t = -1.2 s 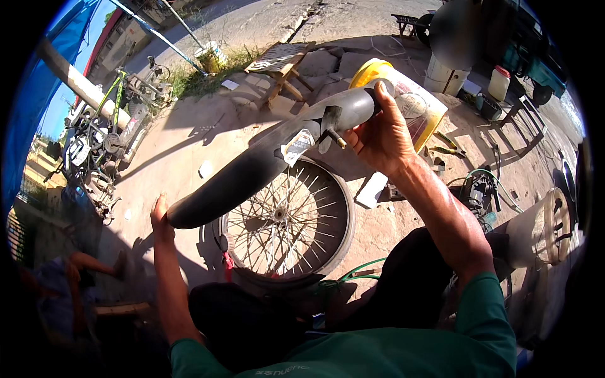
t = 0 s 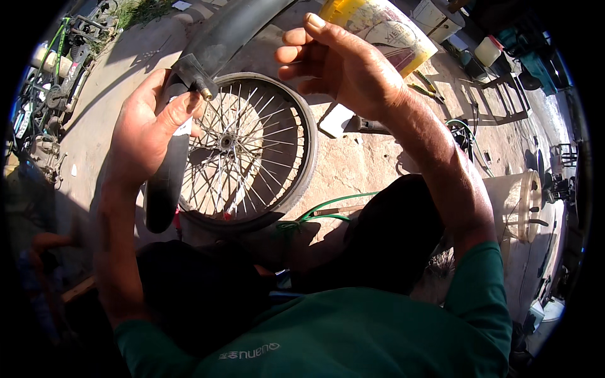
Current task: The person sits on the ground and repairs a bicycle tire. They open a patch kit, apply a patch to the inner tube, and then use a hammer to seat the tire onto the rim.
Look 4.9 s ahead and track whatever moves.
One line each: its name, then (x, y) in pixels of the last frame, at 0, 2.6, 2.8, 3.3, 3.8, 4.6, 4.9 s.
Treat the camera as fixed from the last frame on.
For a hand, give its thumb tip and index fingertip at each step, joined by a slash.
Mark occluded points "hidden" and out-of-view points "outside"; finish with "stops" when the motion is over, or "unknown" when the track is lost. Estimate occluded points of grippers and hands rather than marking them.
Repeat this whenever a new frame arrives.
black rubber inner tube: (197, 64) (104, 159) (133, 167) (150, 186) (186, 118) (190, 115) (190, 113)
left hand: (199, 94)/(201, 81) (66, 121)/(72, 105) (113, 124)/(117, 105) (142, 150)/(149, 135) (188, 157)/(188, 137) (189, 160)/(191, 141) (189, 160)/(191, 142)
right hand: (318, 21)/(291, 49) (360, 147)/(357, 145) (288, 206)/(288, 200) (263, 247)/(261, 242) (265, 249)/(262, 245) stops

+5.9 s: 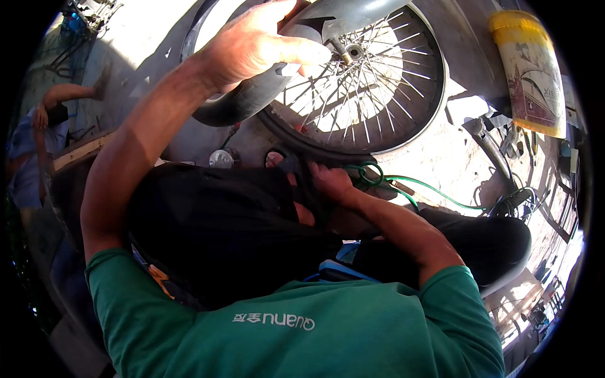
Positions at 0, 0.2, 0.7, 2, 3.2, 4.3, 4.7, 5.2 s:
black rubber inner tube: (336, 14) (339, 13) (375, 7) (374, 12) hidden hidden (510, 7) (506, 6)
left hand: (317, 55)/(329, 24) (325, 53)/(332, 26) (358, 50)/(355, 40) (337, 55)/(339, 48) (513, 57)/(484, 55) (514, 69)/(475, 43) (508, 64)/(473, 51) (494, 54)/(472, 50)
right hand: (316, 178)/(315, 167) (310, 171)/(311, 165) (326, 190)/(331, 184) (327, 181)/(326, 175) (510, 146)/(530, 136) (499, 136)/(515, 129) (497, 131)/(511, 122) (497, 127)/(509, 118)

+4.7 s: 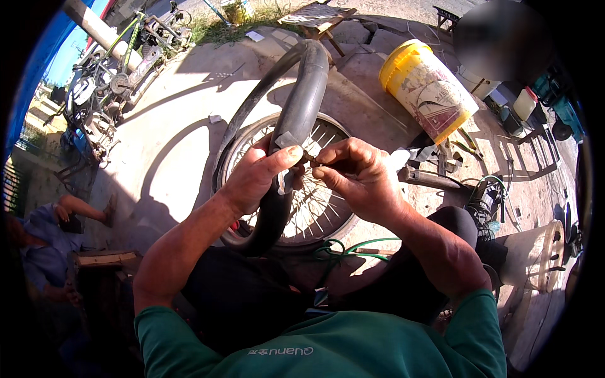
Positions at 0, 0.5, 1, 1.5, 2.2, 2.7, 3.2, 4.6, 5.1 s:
left hand: (298, 149)/(300, 150) (296, 149)/(301, 149) (296, 149)/(303, 150) (292, 150)/(301, 151) (279, 143)/(291, 152) (276, 137)/(292, 157) (278, 140)/(291, 146) stops

